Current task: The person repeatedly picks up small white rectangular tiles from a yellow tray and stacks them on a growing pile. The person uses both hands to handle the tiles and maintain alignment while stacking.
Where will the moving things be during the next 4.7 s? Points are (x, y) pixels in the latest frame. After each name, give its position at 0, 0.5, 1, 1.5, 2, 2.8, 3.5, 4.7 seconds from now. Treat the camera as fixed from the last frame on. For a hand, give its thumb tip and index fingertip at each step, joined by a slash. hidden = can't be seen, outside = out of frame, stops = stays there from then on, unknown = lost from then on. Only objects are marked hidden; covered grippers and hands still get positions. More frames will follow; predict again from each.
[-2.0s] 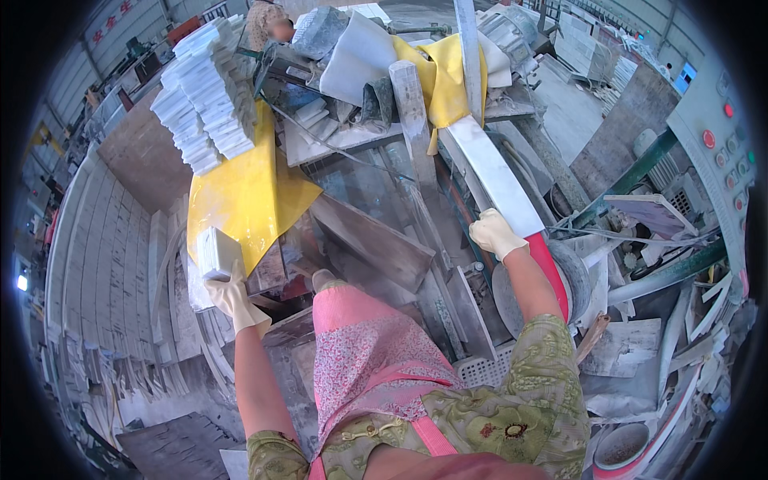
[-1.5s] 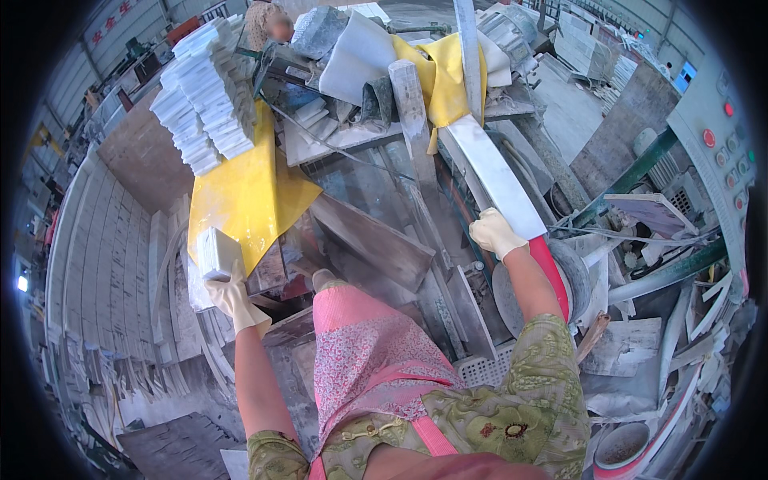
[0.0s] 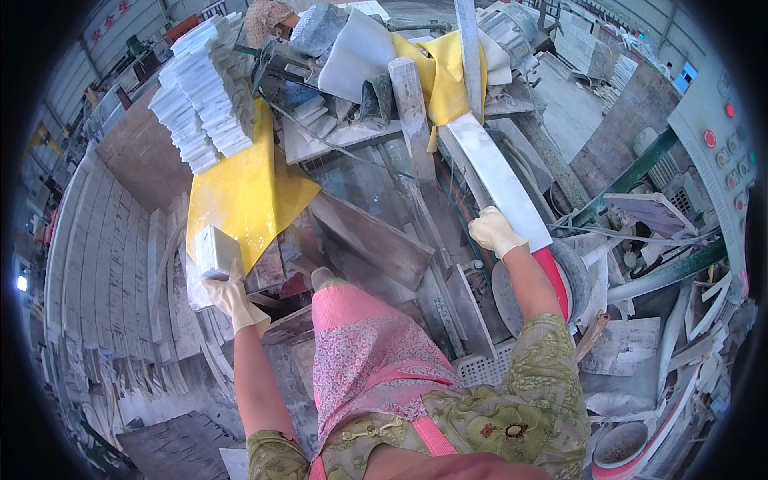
white marble tile: hidden hidden hidden (541, 251) (541, 251) (533, 253) (542, 248) (549, 173)
left hand: (235, 259)/(213, 276) (235, 259)/(214, 276) (235, 260)/(211, 275) (235, 260)/(210, 275) (235, 260)/(210, 276) (235, 256)/(212, 272) (236, 255)/(217, 270) (245, 253)/(229, 269)
right hand: (478, 231)/(481, 234) (478, 232)/(480, 234) (479, 232)/(481, 233) (480, 232)/(481, 234) (479, 231)/(481, 234) (516, 213)/(518, 208) (537, 259)/(548, 237) (536, 189)/(545, 182)

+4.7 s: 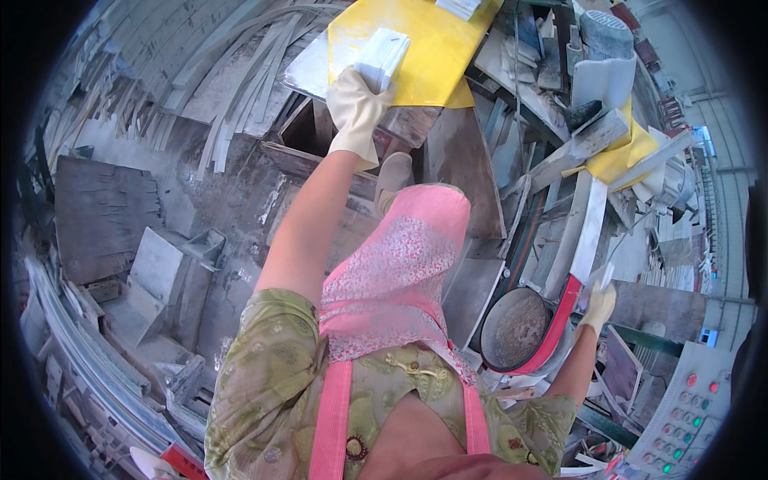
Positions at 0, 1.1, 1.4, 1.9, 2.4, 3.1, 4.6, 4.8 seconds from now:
white marble tile: hidden (590, 276) (584, 274) (581, 279) (597, 268) (591, 250) hidden hidden
left hand: (393, 86)/(359, 82) (401, 88)/(343, 65) (400, 86)/(356, 71) (386, 82)/(341, 65) (388, 84)/(340, 65) (392, 87)/(345, 73) (376, 65)/(363, 73) (369, 66)/(356, 61)
right hand: (599, 277)/(603, 278) (473, 117)/(481, 100) (579, 254)/(585, 248) (558, 278)/(579, 262) (581, 265)/(584, 265) (568, 267)/(586, 244) (391, 82)/(407, 61) (407, 91)/(418, 75)

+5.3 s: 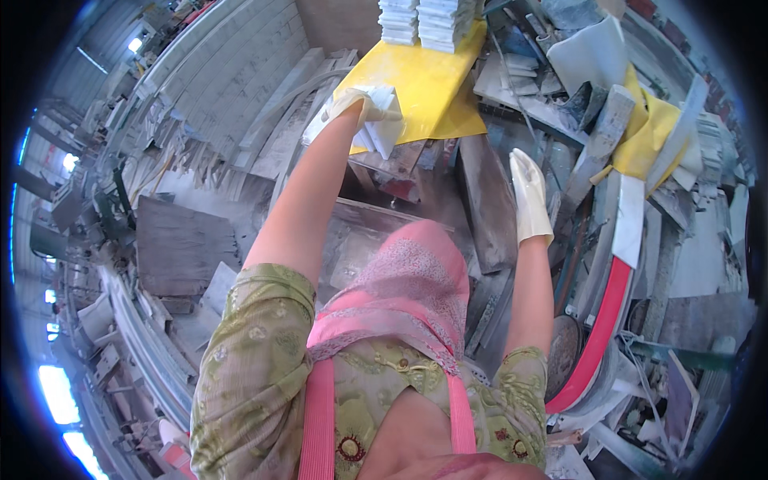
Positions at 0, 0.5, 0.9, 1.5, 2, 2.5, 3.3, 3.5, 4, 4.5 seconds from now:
stack of white tiles: (379, 118) (373, 129) (377, 130) (371, 132) (359, 137) (368, 4) outside outside outside outside
left hand: (396, 120)/(367, 107) (391, 127)/(345, 106) (391, 135)/(346, 107) (379, 124)/(350, 106) (342, 113)/(349, 118) outside outside outside outside outside
right hand: (510, 159)/(513, 150) (370, 165)/(395, 100) (377, 169)/(399, 104) (399, 144)/(420, 115) (356, 124)/(365, 127) outside outside outside (572, 236)/(571, 240) (569, 254)/(570, 253)

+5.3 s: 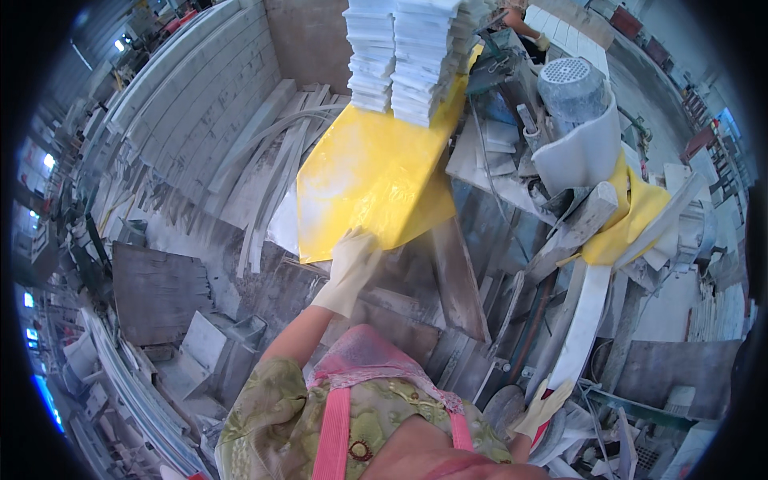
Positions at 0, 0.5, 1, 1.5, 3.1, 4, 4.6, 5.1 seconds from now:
pair of white marble tiles: hidden hidden hidden hidden hidden (553, 402) (555, 395) (569, 368)
left hand: (376, 250)/(375, 240) (377, 245)/(369, 245) (293, 288)/(291, 282) (266, 326)/(265, 325) (550, 247)/(549, 237) (365, 226)/(367, 215) (362, 220)/(366, 211) (367, 232)/(371, 222)
right hand: (546, 382)/(570, 381) (549, 379)/(568, 381) (552, 367)/(573, 371) (552, 365)/(563, 375) (544, 381)/(558, 392) (541, 421)/(559, 412) (544, 402)/(568, 393) (556, 380)/(581, 361)

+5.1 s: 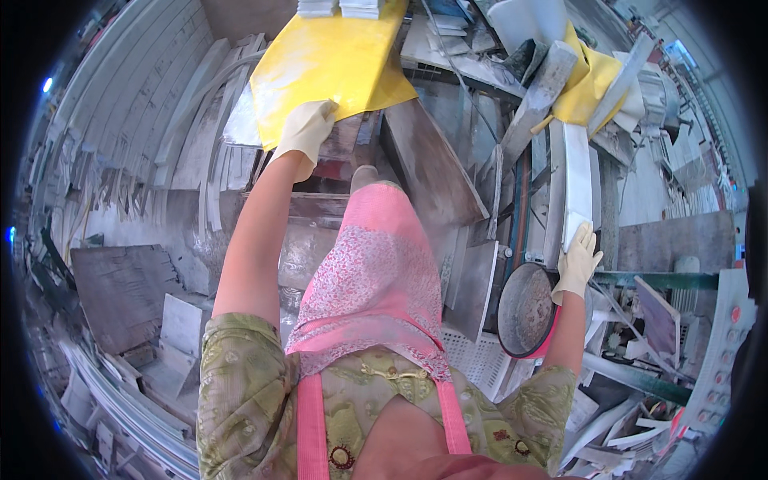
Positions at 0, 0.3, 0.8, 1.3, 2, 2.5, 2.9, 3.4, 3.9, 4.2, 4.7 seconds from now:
pair of white marble tiles: (576, 235) (582, 226) (455, 86) (296, 98) (305, 95) (299, 97) (308, 96) stops
left hand: (332, 114)/(334, 106) (335, 114)/(337, 107) (344, 118)/(337, 92) (320, 114)/(304, 108) (313, 110)/(303, 100) (308, 108)/(293, 107) (321, 108)/(305, 110) stops
right hand: (567, 250)/(587, 224) (574, 240)/(592, 223) (467, 79)/(459, 84) (289, 121)/(308, 107) (562, 232)/(577, 221) (563, 230)/(576, 224) (556, 233)/(575, 222) (559, 229)/(575, 223) (553, 232)/(574, 227) (554, 233)/(574, 229) unknown

